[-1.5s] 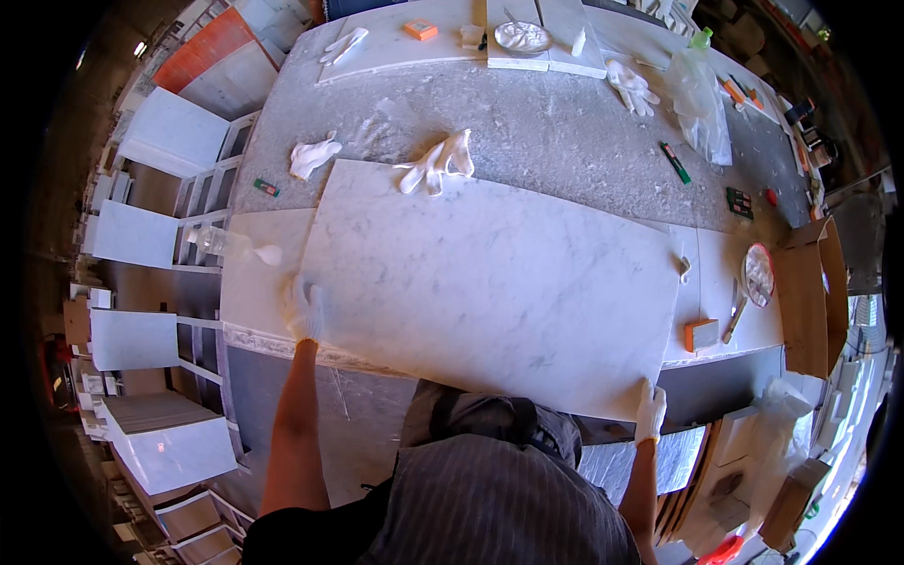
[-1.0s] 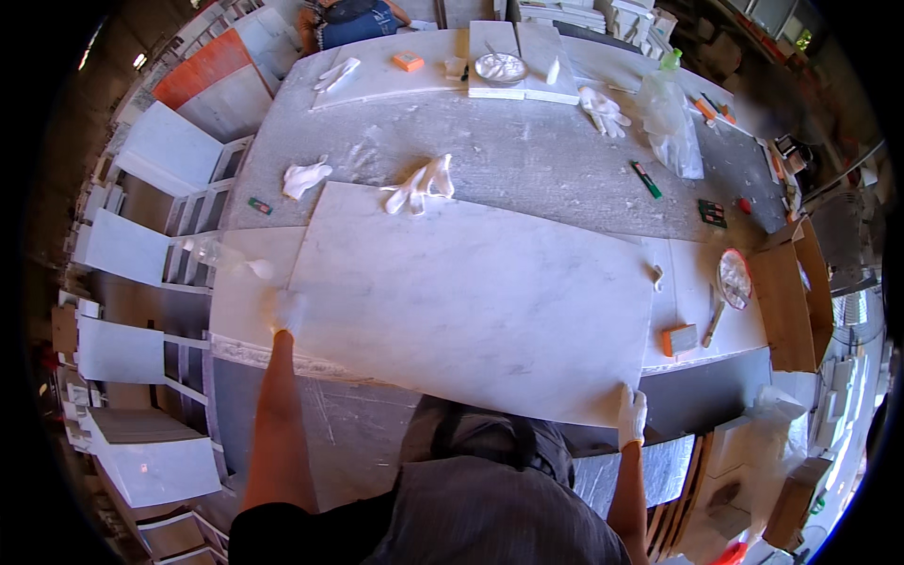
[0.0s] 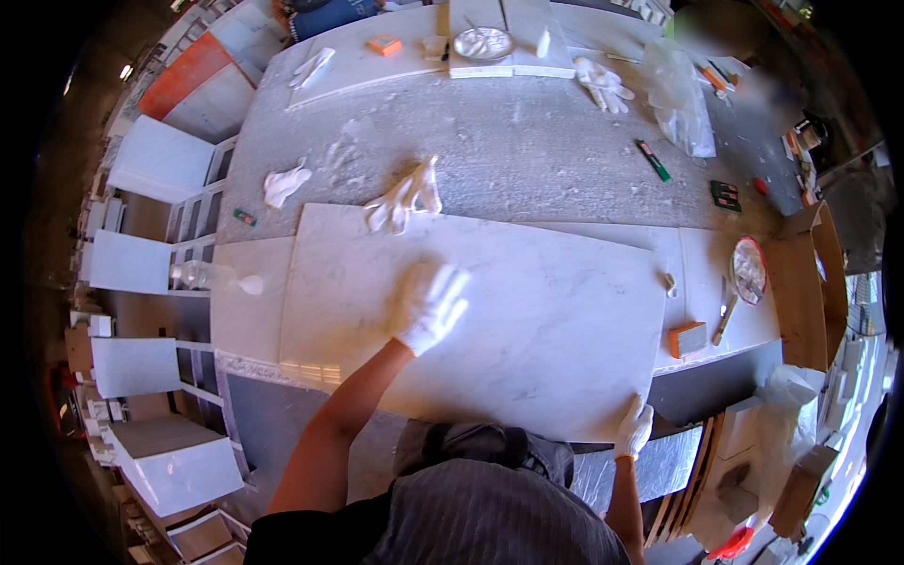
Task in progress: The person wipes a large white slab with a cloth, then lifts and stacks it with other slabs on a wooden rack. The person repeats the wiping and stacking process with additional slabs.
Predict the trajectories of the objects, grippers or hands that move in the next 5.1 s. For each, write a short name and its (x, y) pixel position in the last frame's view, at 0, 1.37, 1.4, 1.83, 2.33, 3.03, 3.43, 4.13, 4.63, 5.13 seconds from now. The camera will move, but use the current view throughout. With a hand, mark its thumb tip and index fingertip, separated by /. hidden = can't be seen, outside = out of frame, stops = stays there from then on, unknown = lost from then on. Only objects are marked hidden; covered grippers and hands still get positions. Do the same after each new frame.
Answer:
large white marble slab: (473, 319) (476, 319) (476, 319) (476, 320) (491, 323) (483, 316) (465, 309) (465, 313) (483, 312) (473, 308)
left hand: (459, 302)/(457, 276) (323, 275)/(308, 261) (325, 273)/(310, 258) (489, 258)/(480, 227) (635, 325)/(654, 307) (456, 270)/(450, 245) (317, 260)/(294, 249) (270, 254)/(286, 258) (266, 244)/(289, 248) (269, 242)/(293, 247)
right hand: (638, 397)/(636, 409) (640, 401)/(634, 406) (640, 402)/(634, 407) (639, 405)/(633, 409) (633, 405)/(627, 409) (636, 402)/(629, 407) (638, 401)/(633, 401) (638, 404)/(633, 404) (635, 401)/(637, 402) (650, 331)/(660, 333)

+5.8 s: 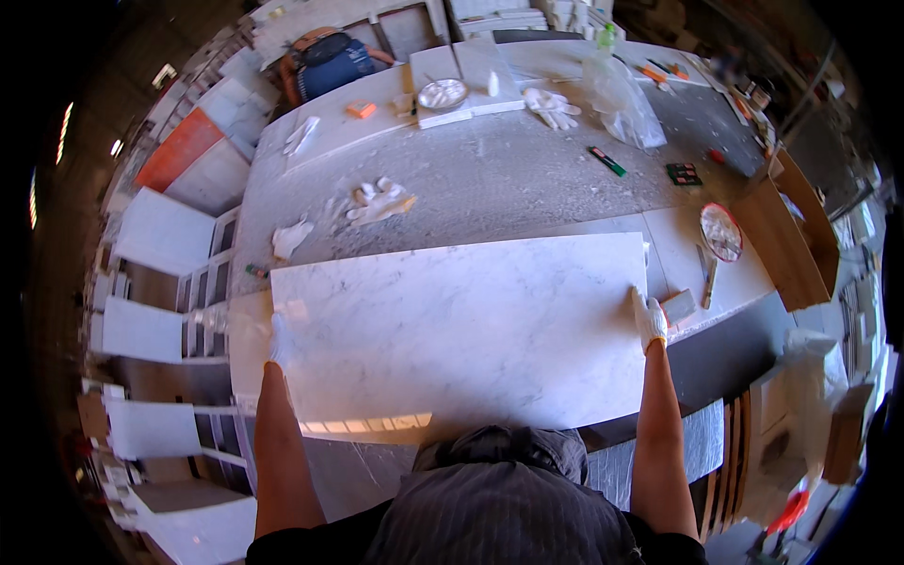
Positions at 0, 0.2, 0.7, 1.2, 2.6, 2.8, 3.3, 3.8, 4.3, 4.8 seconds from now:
large white marble slab: (463, 336) (463, 358) (420, 412) (383, 461) (287, 533) (267, 523) (237, 499) (223, 483) (199, 445) (167, 392)
left hand: (279, 315)/(301, 316) (275, 345)/(295, 345) (264, 453)/(278, 449) (274, 528)/(289, 521) outside outside outside (228, 560)/(245, 561) (197, 523)/(214, 524) (163, 482)/(178, 483)
right hand: (638, 291)/(641, 308) (642, 292)/(642, 306) (619, 286)/(621, 278) (521, 305)/(535, 291) (218, 428)/(228, 419) (204, 419)/(216, 411) (198, 397)/(214, 391) (205, 387)/(221, 382) (191, 344)/(205, 342) (172, 287)/(186, 282)

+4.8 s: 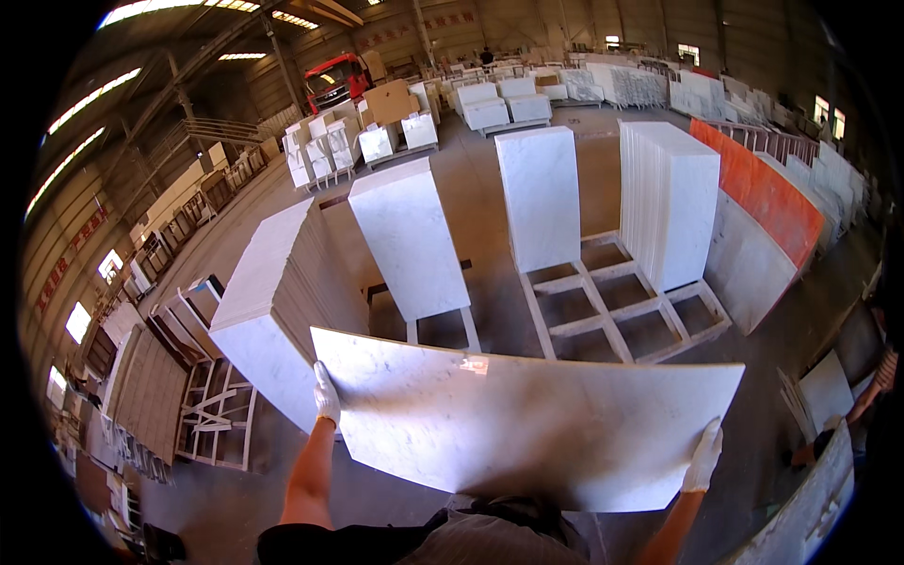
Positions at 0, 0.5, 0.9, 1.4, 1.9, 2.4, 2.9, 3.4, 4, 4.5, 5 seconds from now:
large white marble slab: (516, 427) (633, 349) (690, 338) (734, 304) (738, 272) (740, 258) (751, 254) (724, 248) (700, 269) (691, 270) (697, 245)
left hand: (318, 362)/(333, 372) (436, 267)/(446, 275) (501, 248)/(499, 255) (551, 246)/(543, 248) (595, 222)/(588, 227) (632, 221)/(645, 234) (685, 199)/(689, 219) (687, 173)/(686, 181) (670, 192)/(667, 198) (666, 196)/(662, 202) (683, 193)/(676, 198)
right hand: (718, 419)/(714, 419) (780, 392)/(768, 402) (810, 394)/(799, 399) (830, 335)/(826, 339) (830, 313)/(823, 314) (811, 281)/(805, 284) (779, 275)/(781, 283) (740, 291)/(739, 299) (703, 308)/(700, 316) (698, 313)/(693, 321) (715, 283)/(701, 295)

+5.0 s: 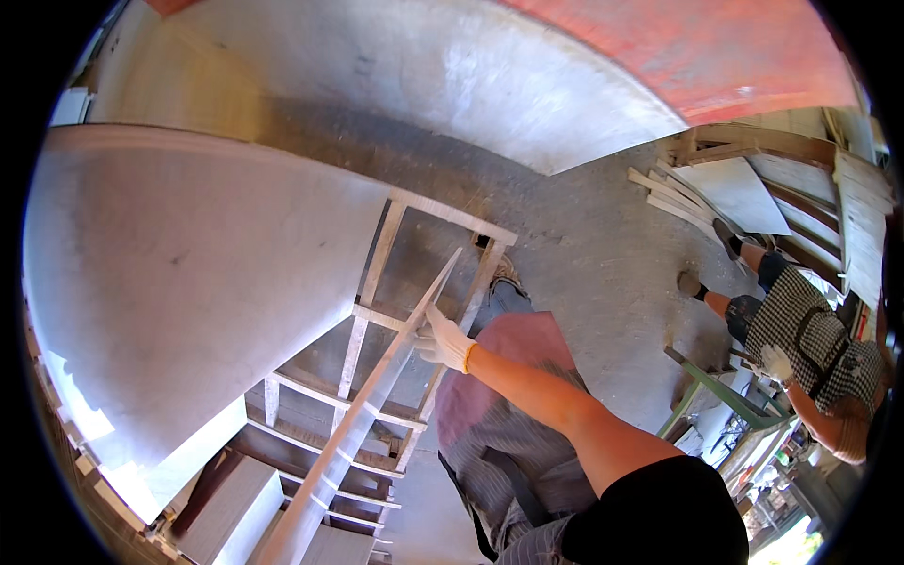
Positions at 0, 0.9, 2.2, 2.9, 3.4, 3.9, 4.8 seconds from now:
large white marble slab: (346, 445) (458, 358) (509, 389) (516, 387) (500, 382) (452, 335) (431, 321)
left hand: (255, 539)/(258, 529) (611, 417)/(575, 453) (465, 513)/(477, 504) (459, 511)/(476, 504) (419, 518)/(440, 512) (376, 486)/(398, 478) (346, 470)/(368, 466)
right hand: (427, 300)/(416, 323) (576, 265)/(563, 277) (623, 381)/(611, 384) (612, 376)/(605, 380) (583, 335)/(578, 346) (497, 251)/(508, 278) (424, 209)/(444, 241)

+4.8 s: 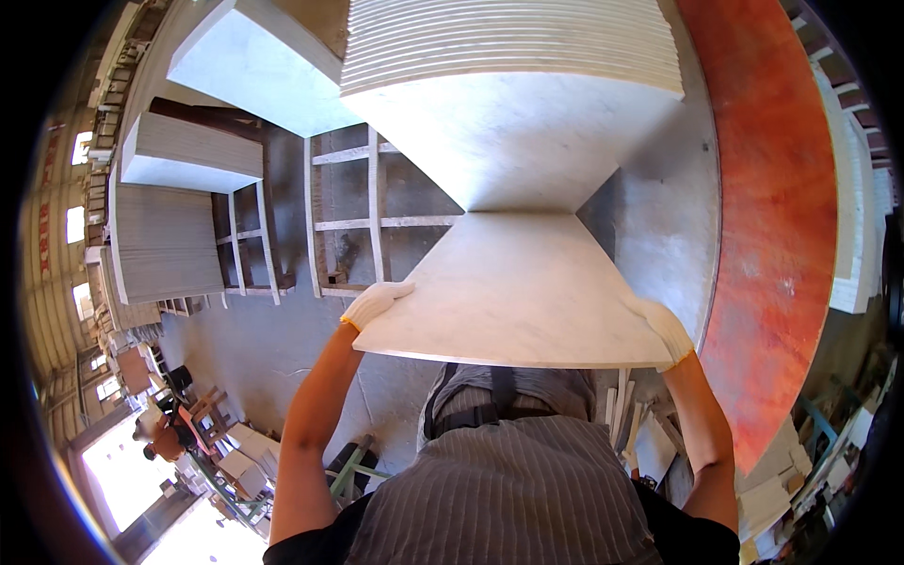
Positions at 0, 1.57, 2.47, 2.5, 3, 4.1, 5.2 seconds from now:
large white marble slab: (516, 290) (522, 196) stops
left hand: (411, 283)/(420, 297) (504, 313)/(504, 292) (411, 414)/(411, 411) (400, 411)/(400, 406) (295, 417)/(276, 402) (334, 418)/(335, 414) (228, 371)/(235, 373)
right hand: (629, 297)/(613, 307) (476, 324)/(447, 300) (291, 261)/(287, 244) (293, 284)/(290, 269) (288, 403)/(282, 416) (237, 327)/(236, 340) (193, 294)/(194, 300)

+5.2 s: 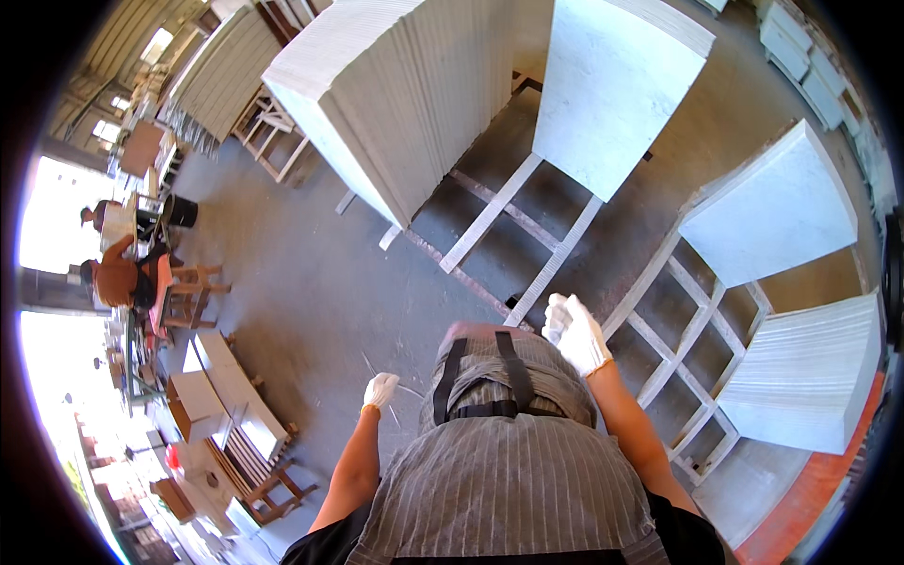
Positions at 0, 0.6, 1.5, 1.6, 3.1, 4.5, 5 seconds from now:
large white marble slab: (610, 96) (610, 96) (611, 84) (615, 86) (614, 88) (557, 118) (549, 102)
left hand: (398, 377)/(397, 381) (437, 252)/(436, 256) outside outside/(550, 0) outside (515, 72)/(521, 79) (511, 65)/(516, 67)
right hand: (576, 296)/(556, 300) (621, 311)/(608, 308) (705, 69)/(712, 87) (704, 70)/(711, 88) (707, 70)/(708, 79) (683, 97)/(681, 102) (640, 167)/(632, 162)

